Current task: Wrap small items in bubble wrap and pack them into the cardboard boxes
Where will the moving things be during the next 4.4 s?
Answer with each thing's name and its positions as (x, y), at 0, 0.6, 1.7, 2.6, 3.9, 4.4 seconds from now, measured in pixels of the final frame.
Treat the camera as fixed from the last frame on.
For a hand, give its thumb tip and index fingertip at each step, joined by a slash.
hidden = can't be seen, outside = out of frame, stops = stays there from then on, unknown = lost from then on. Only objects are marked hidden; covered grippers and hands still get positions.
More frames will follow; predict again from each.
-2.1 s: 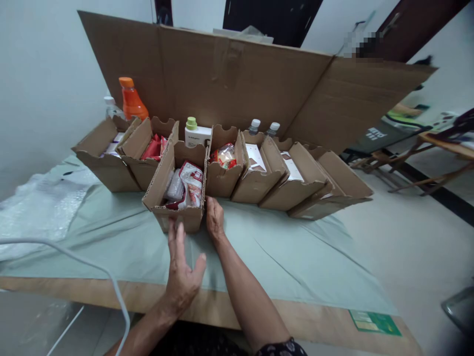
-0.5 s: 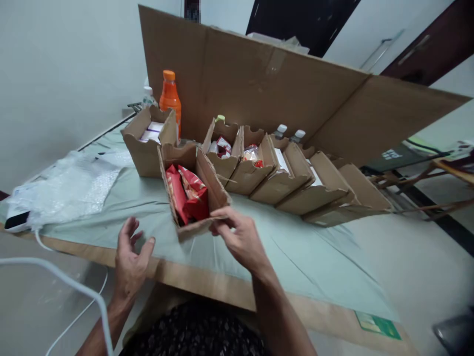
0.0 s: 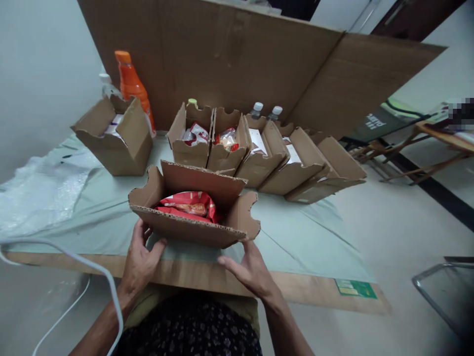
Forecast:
cardboard box with red snack bags: (194, 208) (221, 177) stops
bubble wrap sheet: (44, 193) (44, 193) (43, 206) (167, 256) (159, 206) (157, 214)
left hand: (165, 236)/(152, 212) (168, 224)/(164, 205) (74, 242)/(102, 217) (151, 219)/(149, 203) (146, 234)/(143, 218) (146, 239)/(148, 226)
right hand: (222, 257)/(230, 227) (239, 227)/(238, 222) (106, 203)/(97, 209) (189, 295)/(188, 284) (172, 240)/(163, 238) (168, 241)/(164, 230)

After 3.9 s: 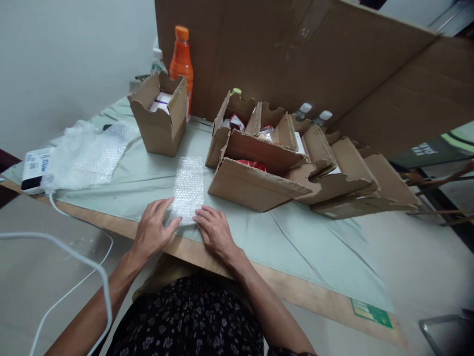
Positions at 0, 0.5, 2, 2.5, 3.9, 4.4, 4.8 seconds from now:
cardboard box with red snack bags: (259, 176) (259, 176) (259, 176) (259, 176) (259, 176) (256, 177) (232, 175)
bubble wrap sheet: (189, 190) (186, 196) (180, 211) (179, 219) (279, 184) stops
left hand: (177, 213)/(175, 197) (175, 218)/(176, 206) (172, 217)/(174, 208) (177, 226)/(175, 213) (212, 203)/(202, 187) (234, 194)/(224, 175) (201, 204)/(185, 179)
right hand: (198, 224)/(190, 220) (197, 224)/(193, 213) (187, 221)/(185, 204) (193, 227)/(187, 217) (285, 176)/(286, 174) (275, 211)/(276, 210) (258, 214)/(257, 209)

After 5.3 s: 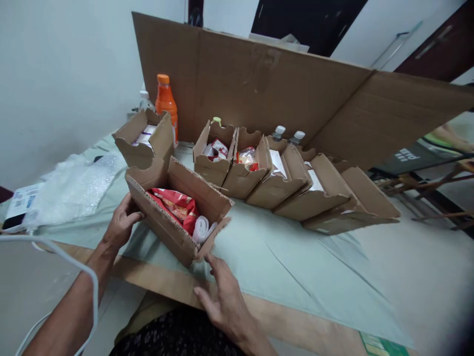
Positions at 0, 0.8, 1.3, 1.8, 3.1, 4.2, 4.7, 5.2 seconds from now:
cardboard box with red snack bags: (178, 211) (176, 189) (174, 162) (180, 149) (179, 140) stops
cardboard box with white-and-purple packs: (144, 139) (144, 139) (144, 139) (144, 139) (151, 202) (207, 189) stops
bubble wrap sheet: (81, 190) (81, 190) (81, 190) (81, 190) (81, 190) (85, 179) (88, 177) (167, 289)
left hand: (144, 213)/(146, 193) (164, 237)/(158, 206) (161, 189)/(155, 183) (180, 183)/(162, 170) (106, 233)/(80, 210) (109, 189)/(100, 180) (90, 176)/(82, 179) (143, 308)/(149, 315)
right hand: (202, 285)/(204, 253) (192, 237)/(194, 216) (192, 226)/(193, 206) (192, 227)/(191, 207) (197, 206)/(193, 209) (232, 238)/(231, 230) (232, 237)/(230, 231) (175, 311)/(170, 247)

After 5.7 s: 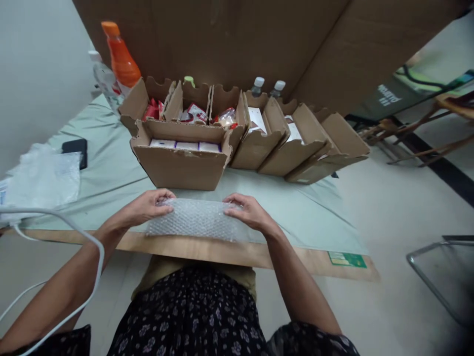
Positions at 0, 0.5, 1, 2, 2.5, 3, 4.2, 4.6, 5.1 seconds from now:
cardboard box with white-and-purple packs: (184, 156) (184, 156) (184, 156) (184, 156) (184, 156) (184, 156) (197, 161) (179, 178) (76, 179)
bubble wrap sheet: (196, 219) (197, 215) (199, 213) (199, 203) (186, 145) (188, 144) (61, 156) stops
left hand: (174, 207)/(176, 203) (174, 214)/(182, 210) (163, 203)/(163, 197) (151, 212)/(161, 203) (155, 142)/(148, 154) (155, 143)/(159, 147) (172, 190)/(151, 164) (162, 204)/(133, 180) (114, 212)/(58, 204)
right hand: (223, 211)/(222, 205) (190, 219)/(182, 210) (240, 208)/(238, 199) (245, 216)/(236, 207) (227, 147)/(223, 153) (219, 137)/(220, 139) (233, 186)/(239, 159) (216, 197)/(223, 172) (128, 155)/(132, 130)

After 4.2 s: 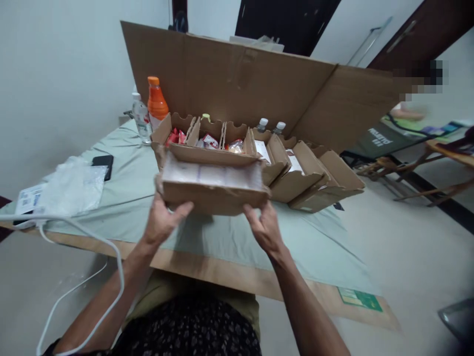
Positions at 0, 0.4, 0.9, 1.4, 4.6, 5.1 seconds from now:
cardboard box with white-and-purple packs: (212, 183) (194, 196) (109, 188) (112, 173) (124, 123) (130, 130)
left hand: (188, 206)/(171, 183) (176, 218)/(153, 194) (131, 222)/(87, 209) (145, 214)/(105, 201) (134, 169)/(110, 161) (128, 143)/(121, 142)
right hand: (242, 207)/(246, 185) (225, 217)/(232, 194) (151, 173)/(156, 153) (141, 185)/(144, 165) (140, 170)/(139, 170) (168, 151)/(168, 143)

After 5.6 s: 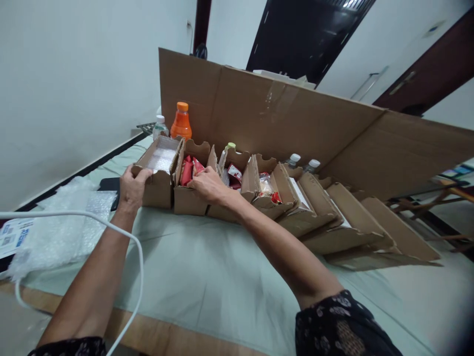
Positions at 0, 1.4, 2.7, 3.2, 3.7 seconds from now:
small bubble wrap roll: hidden hidden (411, 265) (411, 265) (441, 265)
right hand: (196, 189)/(194, 192) (282, 254)/(278, 239) (404, 283)/(391, 268) (418, 254)/(400, 249) (446, 241)/(453, 258)

